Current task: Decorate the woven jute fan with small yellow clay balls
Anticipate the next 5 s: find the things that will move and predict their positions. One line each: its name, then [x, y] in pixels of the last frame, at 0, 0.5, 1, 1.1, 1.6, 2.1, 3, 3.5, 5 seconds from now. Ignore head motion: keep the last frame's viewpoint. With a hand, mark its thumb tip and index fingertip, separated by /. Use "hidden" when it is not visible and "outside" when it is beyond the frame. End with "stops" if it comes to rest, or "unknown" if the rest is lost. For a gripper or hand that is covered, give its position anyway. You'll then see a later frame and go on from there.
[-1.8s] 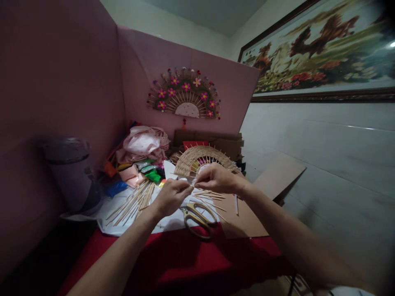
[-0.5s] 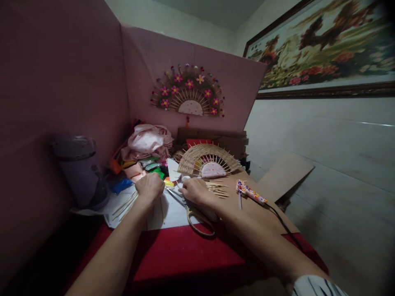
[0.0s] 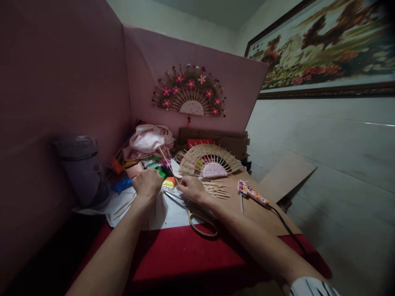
single bamboo skewer: hidden [192, 144] [188, 155] [188, 155] [184, 155] [185, 156] [187, 156] [187, 154] [190, 157]
left hand: [160, 170]/[157, 176] [171, 163]/[172, 158] [184, 172]/[186, 171] [184, 172]/[186, 172] [186, 171]/[187, 173] [186, 173]/[188, 172] [194, 164]/[190, 167] stops
right hand: [179, 185]/[180, 188] [186, 172]/[188, 177] [184, 180]/[185, 184] [183, 181]/[184, 184] [181, 186]/[182, 188] [182, 188]/[182, 192] [181, 187]/[182, 192] [181, 190]/[181, 192] [193, 189]/[192, 189]

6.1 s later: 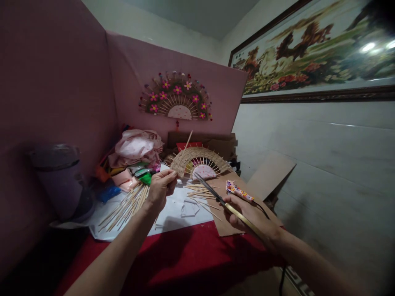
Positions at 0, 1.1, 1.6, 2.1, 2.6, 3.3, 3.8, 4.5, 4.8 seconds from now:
gold-handled scissors: [227, 206] [203, 196] [203, 196] [202, 196] [201, 199] stops
single bamboo skewer: [178, 163] [184, 179] stops
left hand: [178, 172]/[178, 178] [184, 184]/[184, 189] [182, 184]/[183, 189] [182, 185]/[183, 193] [181, 184]/[181, 192] [182, 187]/[179, 192] [184, 184]/[182, 192] [178, 186]/[179, 193] [181, 183]/[181, 194]
right hand: [221, 220]/[223, 209] [198, 203]/[194, 193] [197, 202]/[194, 193] [193, 203]/[194, 195] [192, 206]/[197, 202] [193, 211]/[197, 200] [194, 209]/[198, 202] stops

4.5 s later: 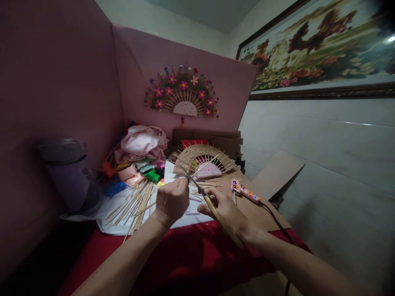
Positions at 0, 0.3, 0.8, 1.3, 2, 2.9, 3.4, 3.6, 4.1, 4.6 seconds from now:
gold-handled scissors: [209, 202] [209, 200] [208, 202] [190, 203] stops
single bamboo skewer: [190, 179] [190, 178] [189, 179] [173, 166] [189, 176] [192, 183] [164, 193] [161, 193] hidden hidden
bundle of long bamboo skewers: [133, 203] [133, 203] [133, 203] [133, 203] [133, 203] [133, 203] [133, 203] [133, 203] [143, 204] [141, 202]
left hand: [184, 183]/[184, 190] [187, 181]/[186, 191] [188, 184]/[185, 189] [173, 169]/[173, 177] [188, 181]/[183, 188] [191, 184]/[185, 195] [183, 173]/[183, 176] [172, 171]/[172, 175] [148, 174]/[145, 175] [146, 172]/[139, 174]
right hand: [196, 208]/[203, 201] [197, 206]/[201, 200] [197, 208]/[202, 200] [195, 209]/[193, 203] [195, 178]/[190, 175] [192, 185]/[195, 189] [203, 182]/[198, 184] [195, 183]/[193, 184] [189, 188]/[188, 190] [188, 192]/[188, 194]

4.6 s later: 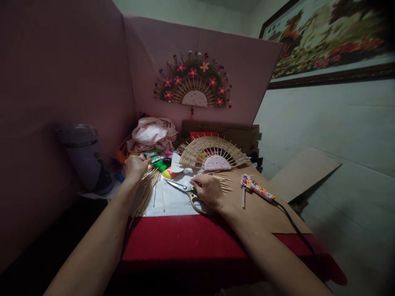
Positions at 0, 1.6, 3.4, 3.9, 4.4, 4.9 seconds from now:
bundle of long bamboo skewers: [144, 187] [132, 154] hidden [140, 166] [121, 159] [122, 194]

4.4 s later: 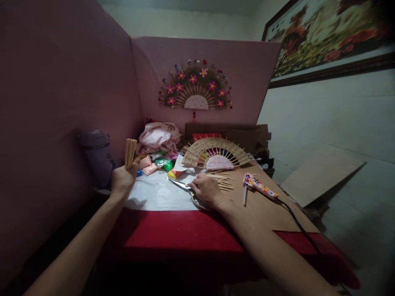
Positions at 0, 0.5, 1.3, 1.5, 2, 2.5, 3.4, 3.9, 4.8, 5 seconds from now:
bundle of long bamboo skewers: [130, 159] [131, 190] [137, 182] [137, 182] [130, 187] stops
bundle of short bamboo sticks: [223, 182] [223, 182] [223, 182] [223, 182] [223, 182] [223, 182] [213, 179] [216, 177] stops
left hand: [142, 164]/[134, 176] [131, 196]/[132, 195] [135, 186]/[134, 185] [135, 184]/[135, 185] [137, 181]/[137, 181] [146, 177]/[145, 176] [205, 175]/[204, 178] [212, 174]/[210, 175] [208, 187]/[208, 192] [210, 186]/[212, 183]
right hand: [189, 184]/[193, 187] [190, 185]/[193, 187] [190, 186]/[193, 188] [190, 186]/[194, 188] [190, 186]/[193, 187] [197, 173]/[201, 176] [223, 171]/[217, 171] [222, 172]/[217, 172] [221, 170]/[215, 167] [223, 170]/[217, 167]

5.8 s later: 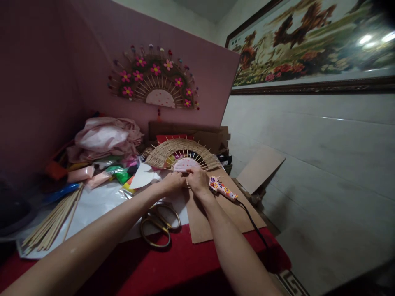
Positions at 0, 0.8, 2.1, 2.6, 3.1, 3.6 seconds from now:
bundle of short bamboo sticks: [186, 178] [172, 167] [175, 175] stops
left hand: [183, 187]/[185, 185] [180, 174]/[179, 177] [180, 182]/[183, 182] [176, 186]/[176, 185] stops
right hand: [191, 174]/[186, 170] [201, 165]/[195, 159] [172, 173]/[175, 177] [172, 174]/[169, 178] [172, 175]/[168, 178] [172, 176]/[168, 181]

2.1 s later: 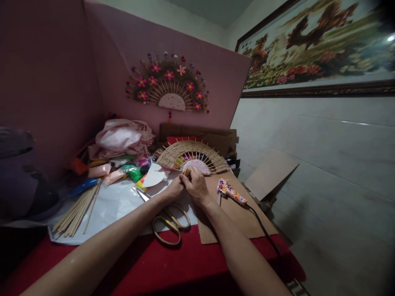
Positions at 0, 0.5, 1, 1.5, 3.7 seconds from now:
bundle of short bamboo sticks: [186, 174] [185, 173] [186, 173] [187, 175] [180, 169]
left hand: [189, 182]/[192, 182] [185, 186]/[186, 185] [186, 187]/[185, 187] [185, 187]/[185, 187] [185, 174]/[184, 178]
right hand: [182, 173]/[185, 177] [182, 174]/[179, 177] [182, 175]/[178, 178] [182, 176]/[178, 181] unknown

